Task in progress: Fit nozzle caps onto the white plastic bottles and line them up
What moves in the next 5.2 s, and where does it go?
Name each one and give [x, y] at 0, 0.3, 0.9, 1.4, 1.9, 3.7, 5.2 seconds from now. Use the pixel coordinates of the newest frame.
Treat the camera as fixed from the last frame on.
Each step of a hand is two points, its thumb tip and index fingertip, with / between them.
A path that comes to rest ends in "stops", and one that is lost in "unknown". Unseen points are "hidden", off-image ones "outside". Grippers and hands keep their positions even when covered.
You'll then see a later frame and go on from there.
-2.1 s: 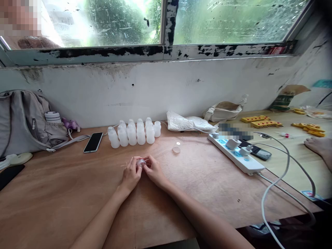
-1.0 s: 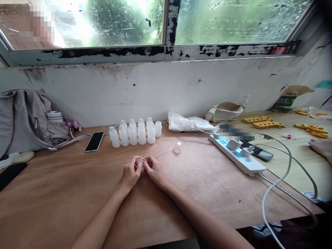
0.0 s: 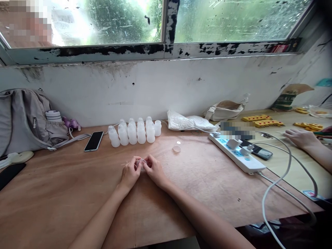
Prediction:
translucent nozzle screw cap: [141, 163] [140, 161] [139, 161] [140, 160] [137, 163] [137, 161] [129, 155]
white plastic bottle: [158, 129] [158, 129] [158, 129] [158, 129] [158, 129] [157, 127] [143, 158]
left hand: [141, 163]/[141, 161] [140, 161]/[140, 158] [136, 157]/[140, 156] [141, 156]/[141, 155] [140, 165]/[140, 159] [136, 162]/[140, 160] [127, 152]/[129, 152]
right hand: [144, 162]/[144, 164] [145, 158]/[143, 155] [145, 158]/[145, 159] [145, 157]/[146, 160] [144, 160]/[144, 160] [155, 133]/[158, 130] [146, 165]/[146, 155]

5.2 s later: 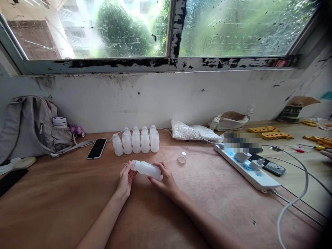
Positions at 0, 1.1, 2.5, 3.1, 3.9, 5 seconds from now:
translucent nozzle screw cap: [133, 165] [137, 166] [137, 167] [135, 172] [133, 175] [142, 159]
white plastic bottle: [148, 170] [150, 171] [150, 171] [147, 184] [144, 185] [147, 174]
left hand: [131, 162]/[133, 162] [134, 163]/[135, 163] [135, 164]/[135, 164] [139, 168]/[137, 169] [138, 170]/[137, 172] [145, 169]/[145, 165]
right hand: [151, 177]/[151, 166] [150, 177]/[150, 168] [152, 177]/[150, 165] [144, 180]/[143, 184] [141, 195]/[144, 185] [150, 172]/[147, 170]

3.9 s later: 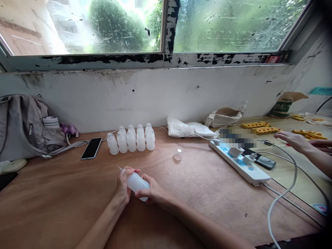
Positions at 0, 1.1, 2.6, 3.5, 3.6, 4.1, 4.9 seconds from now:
translucent nozzle screw cap: [128, 174] [137, 158] [149, 162] [152, 166] [152, 167] [155, 181] [156, 184]
white plastic bottle: [138, 185] [142, 173] [141, 175] [140, 174] [140, 174] [142, 181] [142, 184]
clear plastic cover cap: [177, 157] [177, 157] [167, 155] [158, 165] [158, 166] [162, 181] [161, 184]
left hand: [133, 169]/[133, 171] [140, 168]/[140, 164] [141, 170]/[141, 166] [140, 169]/[139, 166] [138, 169]/[138, 166] [139, 170]/[140, 174] [133, 172]/[138, 181]
right hand: [137, 194]/[140, 184] [145, 170]/[143, 169] [170, 150]/[170, 150] [158, 157]/[157, 161] [161, 155]/[159, 162] [155, 160]/[151, 173] [152, 166]/[153, 177]

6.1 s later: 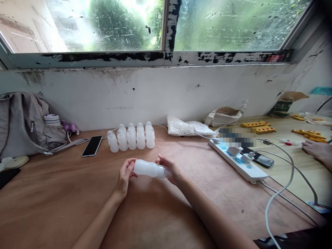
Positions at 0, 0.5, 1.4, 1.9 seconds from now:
translucent nozzle screw cap: [161, 172] [156, 158] [168, 133] [158, 125]
white plastic bottle: [146, 168] [143, 162] [165, 138] [158, 132]
clear plastic cover cap: [167, 173] [162, 157] [170, 130] [158, 123]
left hand: [133, 163]/[137, 160] [135, 163]/[135, 158] [143, 173]/[146, 167] [143, 173]/[146, 169]
right hand: [160, 154]/[159, 164] [164, 153]/[160, 155] [161, 142]/[166, 138] [155, 137]/[158, 131]

